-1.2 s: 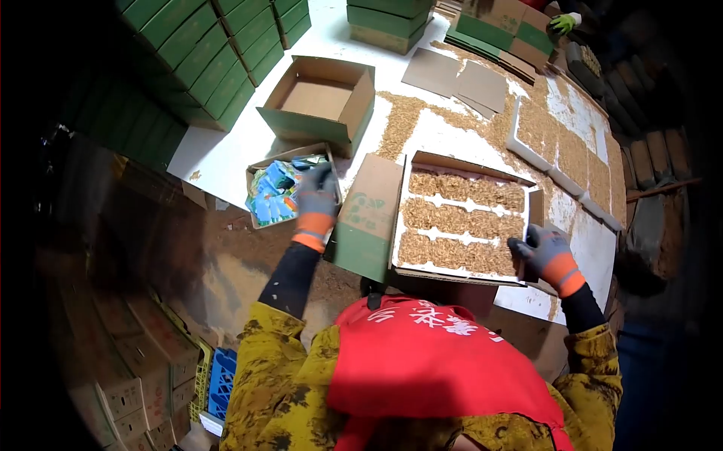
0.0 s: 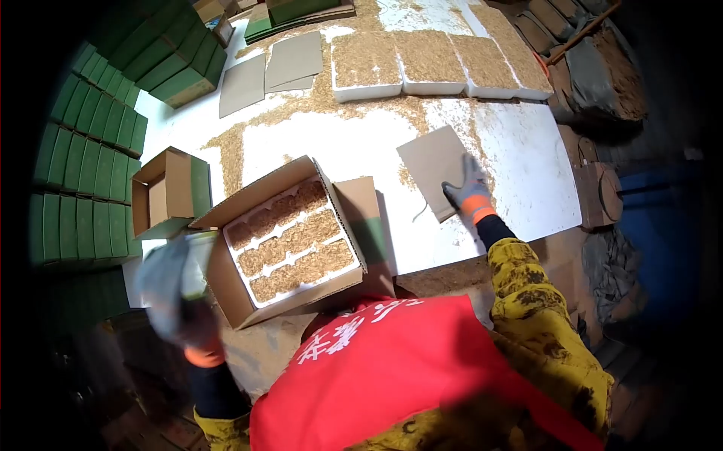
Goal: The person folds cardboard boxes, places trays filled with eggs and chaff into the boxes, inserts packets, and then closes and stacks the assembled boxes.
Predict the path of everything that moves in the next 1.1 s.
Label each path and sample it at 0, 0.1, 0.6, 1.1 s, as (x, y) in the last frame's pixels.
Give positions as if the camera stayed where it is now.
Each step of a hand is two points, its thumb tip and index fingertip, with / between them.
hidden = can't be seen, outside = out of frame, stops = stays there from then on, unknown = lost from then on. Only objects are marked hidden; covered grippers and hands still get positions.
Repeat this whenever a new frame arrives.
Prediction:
small colorful packet: (197, 264) (279, 246) (265, 274) hidden
flat brown cardboard sheet: (437, 170) (438, 164) (432, 162) (251, 239)
left hand: (190, 267)/(189, 245) (255, 264)/(264, 239) (222, 263)/(188, 248) (203, 267)/(215, 257)
right hand: (447, 187)/(468, 160) (451, 187)/(481, 160) (454, 179)/(475, 163) (304, 269)/(288, 256)

